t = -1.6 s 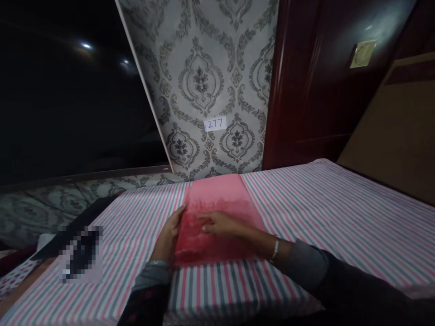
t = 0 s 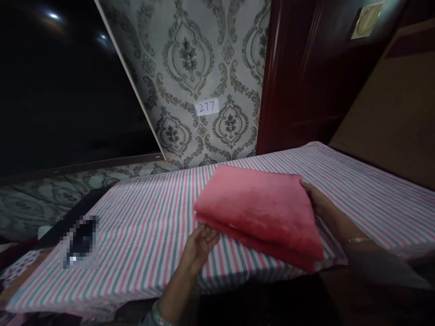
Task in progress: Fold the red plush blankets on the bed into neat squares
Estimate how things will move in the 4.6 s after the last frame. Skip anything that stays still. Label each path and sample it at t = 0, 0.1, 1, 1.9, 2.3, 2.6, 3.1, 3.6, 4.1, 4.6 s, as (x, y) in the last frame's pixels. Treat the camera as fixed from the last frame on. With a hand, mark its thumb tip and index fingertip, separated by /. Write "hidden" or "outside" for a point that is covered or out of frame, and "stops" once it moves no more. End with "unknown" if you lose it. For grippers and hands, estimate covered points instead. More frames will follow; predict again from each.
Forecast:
red plush blanket: (258, 210) (258, 209) (230, 190) (230, 199) stops
left hand: (207, 223)/(207, 225) (194, 214)/(195, 215) (192, 206)/(188, 202) (191, 221)/(188, 227) (183, 219)/(180, 223) (243, 214)/(241, 197) (259, 235)/(263, 212) (257, 236)/(263, 212) (246, 231)/(247, 211) (251, 249)/(244, 221)

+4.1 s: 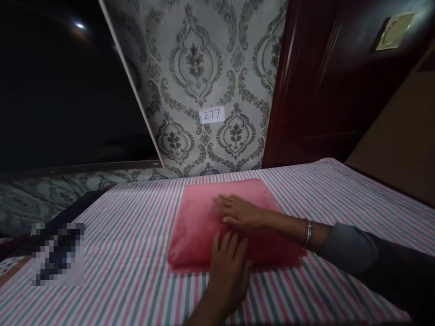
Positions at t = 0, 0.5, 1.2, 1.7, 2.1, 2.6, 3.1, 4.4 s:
left hand: (246, 264)/(249, 239) (251, 286)/(245, 249) (232, 274)/(231, 251) (230, 277)/(219, 249) (229, 276)/(219, 249) (206, 267)/(209, 248) (209, 242)/(203, 220) (258, 180)/(258, 177)
right hand: (222, 220)/(210, 208) (212, 199)/(207, 189) (198, 216)/(188, 206) (184, 209)/(178, 204) (188, 190)/(185, 185) (211, 222)/(205, 209) (253, 223)/(250, 208) (268, 250)/(258, 231)

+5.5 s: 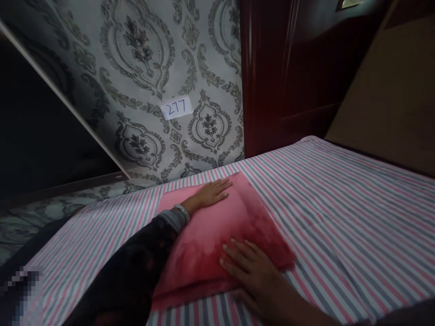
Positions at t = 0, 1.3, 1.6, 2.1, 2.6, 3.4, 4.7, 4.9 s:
left hand: (229, 195)/(232, 184) (202, 201)/(206, 190) (195, 195)/(197, 188) (181, 227)/(192, 213) (183, 218)/(188, 204) (226, 222)/(231, 204) (250, 177)/(248, 169) (256, 220)/(258, 203)
right hand: (236, 292)/(219, 262) (208, 298)/(190, 275) (209, 296)/(191, 273) (166, 309)/(150, 290) (167, 325)/(148, 297) (236, 268)/(224, 254) (257, 260)/(245, 239) (258, 263)/(244, 242)

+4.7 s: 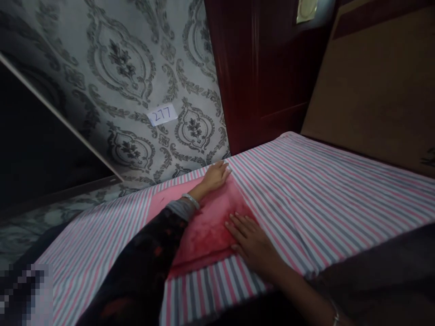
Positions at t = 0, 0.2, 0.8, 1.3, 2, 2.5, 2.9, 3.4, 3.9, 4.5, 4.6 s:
left hand: (231, 173)/(229, 166) (232, 208)/(236, 194) (222, 225)/(231, 208) (206, 181)/(208, 179) (202, 233)/(214, 218) (188, 194)/(192, 187) (177, 194)/(179, 186) (183, 234)/(191, 215) (166, 199)/(171, 194) (170, 230)/(172, 212) (177, 241)/(177, 220)
right hand: (235, 241)/(224, 224) (236, 243)/(223, 227) (217, 265)/(202, 244) (220, 262)/(202, 243) (189, 279)/(175, 260) (197, 280)/(177, 261) (190, 279)/(176, 258) (160, 306)/(147, 281) (163, 301)/(147, 279) (191, 260)/(183, 242) (220, 234)/(213, 215)

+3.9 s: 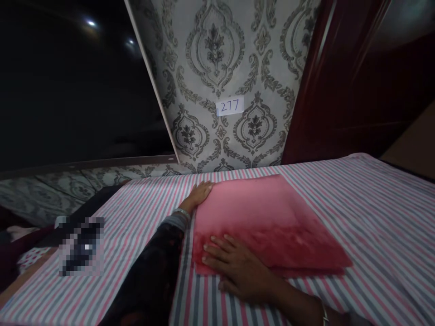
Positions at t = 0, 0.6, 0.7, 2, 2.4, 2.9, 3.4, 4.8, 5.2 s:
left hand: (211, 187)/(214, 183) (224, 218)/(226, 201) (230, 232)/(229, 211) (327, 295)/(319, 251) (322, 296)/(316, 252) (326, 283)/(314, 250) (302, 280)/(289, 249) (264, 276)/(255, 250) (254, 279)/(247, 252)
right hand: (217, 288)/(201, 259) (254, 257)/(242, 235) (286, 241)/(275, 217) (272, 201)/(263, 189) (268, 177)/(263, 175) (278, 203)/(264, 191) (262, 205)/(252, 192) (226, 221)/(217, 204) (219, 207)/(214, 195)

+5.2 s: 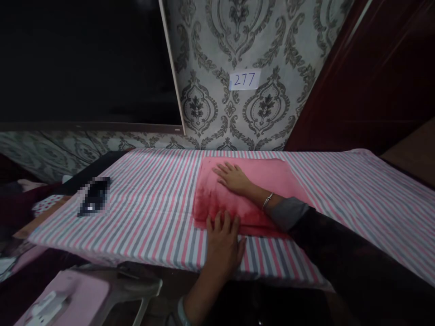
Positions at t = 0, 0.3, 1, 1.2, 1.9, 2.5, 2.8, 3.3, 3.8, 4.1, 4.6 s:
left hand: (241, 237)/(238, 216) (237, 236)/(236, 216) (226, 237)/(225, 219) (220, 235)/(221, 217) (200, 201)/(200, 195) (197, 207)/(197, 204) (195, 209)/(196, 207) (238, 233)/(238, 209) (239, 240)/(239, 213) (239, 241)/(239, 213) (241, 238)/(238, 212)
right hand: (218, 180)/(214, 170) (214, 172)/(213, 162) (202, 174)/(201, 164) (213, 189)/(209, 180) (311, 219)/(294, 201) (317, 225)/(304, 206) (311, 228)/(302, 210) (247, 211)/(234, 194) (217, 188)/(209, 176) (205, 184)/(199, 176) (205, 166)/(203, 160)

